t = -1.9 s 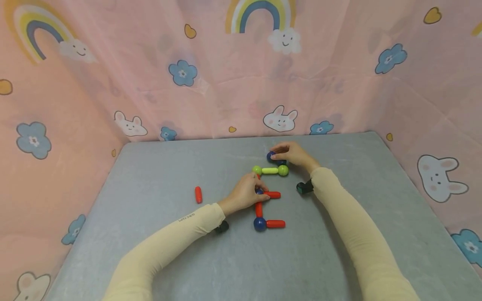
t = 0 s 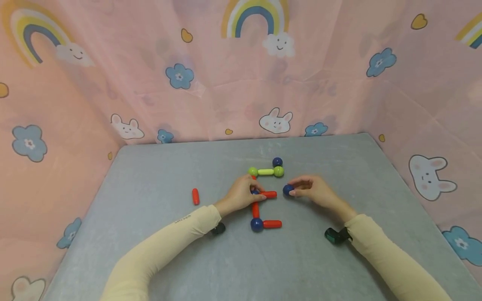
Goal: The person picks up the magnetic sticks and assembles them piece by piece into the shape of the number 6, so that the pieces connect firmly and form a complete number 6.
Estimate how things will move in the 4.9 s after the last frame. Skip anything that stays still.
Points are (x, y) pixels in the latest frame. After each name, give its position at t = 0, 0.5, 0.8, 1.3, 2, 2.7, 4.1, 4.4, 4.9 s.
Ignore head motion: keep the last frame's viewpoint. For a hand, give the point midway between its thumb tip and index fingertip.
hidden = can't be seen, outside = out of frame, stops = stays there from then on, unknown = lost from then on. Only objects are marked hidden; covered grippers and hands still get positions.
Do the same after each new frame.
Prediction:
red magnetic stick: (196, 196) (196, 196) (196, 196) (196, 196) (196, 196) (196, 196) (196, 196) (196, 197) (208, 194)
left hand: (272, 195) (272, 195) (272, 195) (272, 195) (272, 195) (269, 193) (204, 191) (205, 193) (217, 189)

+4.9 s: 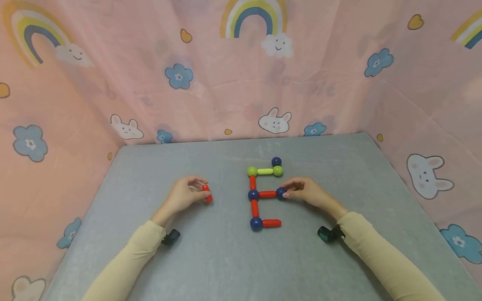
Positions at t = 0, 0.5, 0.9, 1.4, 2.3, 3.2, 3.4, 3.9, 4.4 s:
red magnetic stick: (207, 193) (255, 200) (271, 206) (275, 209) stops
left hand: (217, 189) (261, 200) (276, 207) (279, 211) (278, 201) (287, 191) stops
right hand: (287, 190) (288, 190) (288, 190) (288, 191) (288, 190) (294, 194) (292, 200) (285, 207) (282, 210)

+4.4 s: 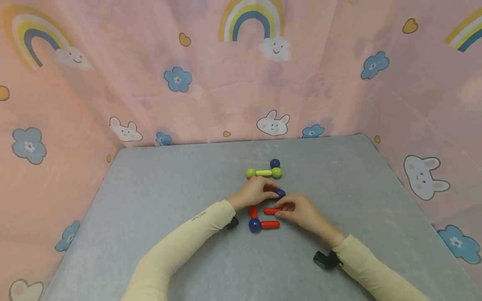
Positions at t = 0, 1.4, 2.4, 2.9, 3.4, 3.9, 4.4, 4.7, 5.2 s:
red magnetic stick: (273, 212) (288, 205) (286, 209) stops
right hand: (281, 211) (292, 204) (293, 205) (290, 205) (296, 186) (287, 160) (281, 160) stops

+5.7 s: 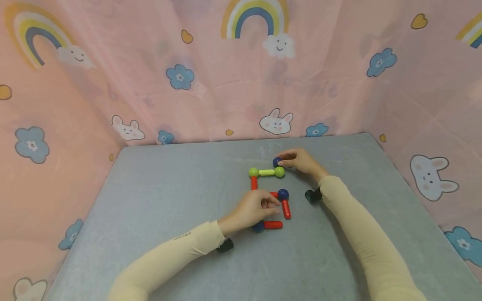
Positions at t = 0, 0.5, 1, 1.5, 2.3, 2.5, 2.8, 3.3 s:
blue magnetic ball: (278, 162) (279, 161) (297, 177) (296, 216) (288, 223) stops
left hand: (286, 209) (284, 224) (283, 225) (282, 224) (282, 224) (283, 215) (290, 204) (295, 205)
right hand: (284, 160) (286, 158) (304, 174) (302, 211) (295, 220) stops

